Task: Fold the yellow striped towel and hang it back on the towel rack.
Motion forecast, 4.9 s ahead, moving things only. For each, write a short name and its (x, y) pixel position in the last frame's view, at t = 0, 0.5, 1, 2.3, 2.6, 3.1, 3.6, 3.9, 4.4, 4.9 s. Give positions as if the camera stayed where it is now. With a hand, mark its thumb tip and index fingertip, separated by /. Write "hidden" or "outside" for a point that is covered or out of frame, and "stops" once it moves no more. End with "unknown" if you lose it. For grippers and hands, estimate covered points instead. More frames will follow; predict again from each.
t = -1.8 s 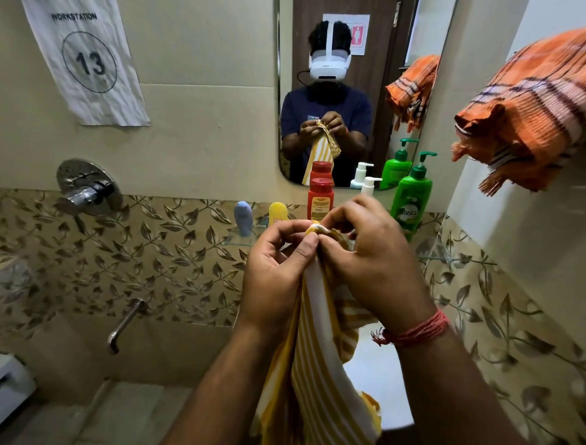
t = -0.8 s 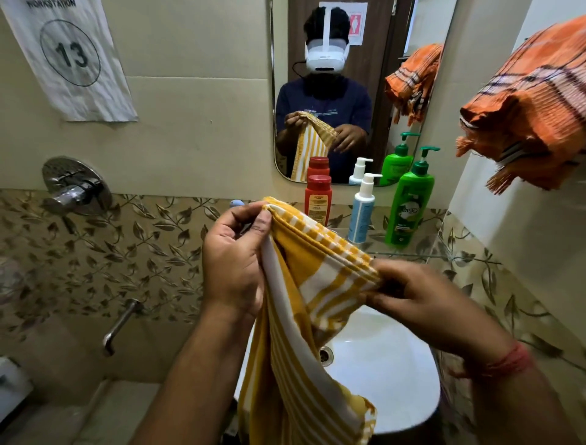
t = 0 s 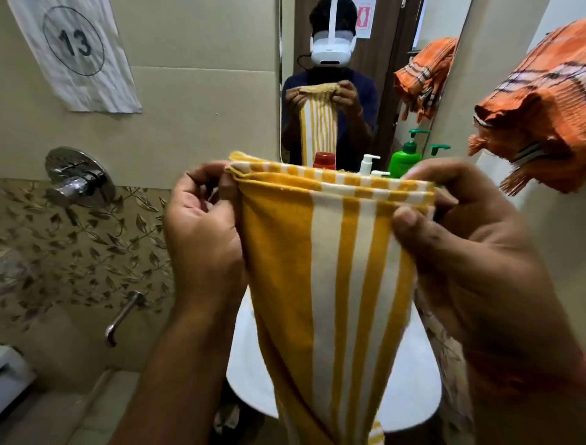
yellow and white striped towel: (325, 294) (318, 314) (334, 307) (339, 306) (354, 277) (348, 308) (335, 340) (343, 339) (334, 348) (333, 342)
left hand: (228, 172)/(229, 165) (250, 193)/(252, 188) (252, 172)/(254, 167) (262, 181)/(260, 172) (272, 136)/(263, 132) (332, 203)/(328, 194) (318, 263)/(304, 238) (301, 262)/(302, 246) (315, 254)/(280, 206) (297, 252)/(285, 214)
right hand: (415, 210)/(412, 184) (377, 214)/(377, 199) (387, 211)/(389, 192) (410, 183)/(426, 166) (443, 127)/(456, 117) (407, 273)/(377, 234) (389, 289)/(362, 254) (387, 255)/(375, 241) (389, 267)/(387, 250) (371, 293)/(385, 236)

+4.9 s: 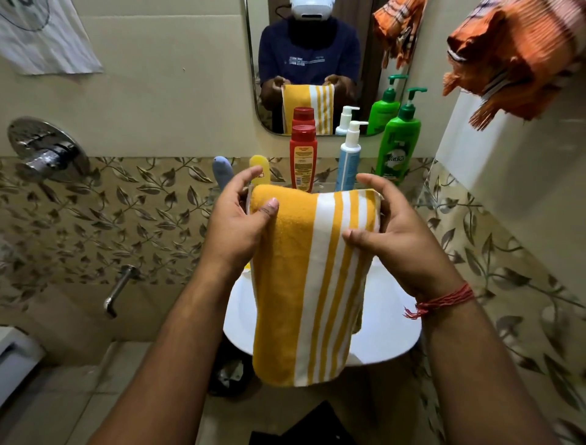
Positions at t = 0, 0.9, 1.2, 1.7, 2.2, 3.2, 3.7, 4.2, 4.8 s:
yellow and white striped towel: (311, 280) (325, 270) (333, 270) (420, 260) outside outside outside outside outside
left hand: (273, 199)/(259, 164) (286, 203)/(284, 170) (289, 206)/(301, 176) (387, 132)/(410, 107) unknown
right hand: (345, 232)/(357, 176) (377, 221)/(383, 177) (396, 225)/(390, 200) (542, 174)/(532, 162) unknown

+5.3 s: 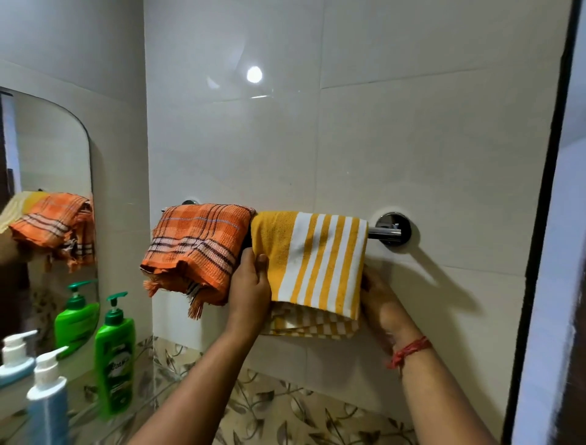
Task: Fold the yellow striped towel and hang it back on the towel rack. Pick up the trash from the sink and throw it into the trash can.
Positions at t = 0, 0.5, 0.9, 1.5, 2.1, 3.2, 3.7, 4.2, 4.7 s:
yellow and white striped towel: (309, 268) (306, 269) (308, 269) (308, 253) (308, 253) hidden hidden hidden hidden
left hand: (261, 254)/(266, 261) (258, 257)/(260, 253) (259, 275)/(261, 276) outside/(195, 436) outside outside outside unknown
right hand: (339, 278)/(333, 266) (353, 268)/(340, 263) (360, 288)/(346, 280) outside/(258, 414) outside outside outside unknown

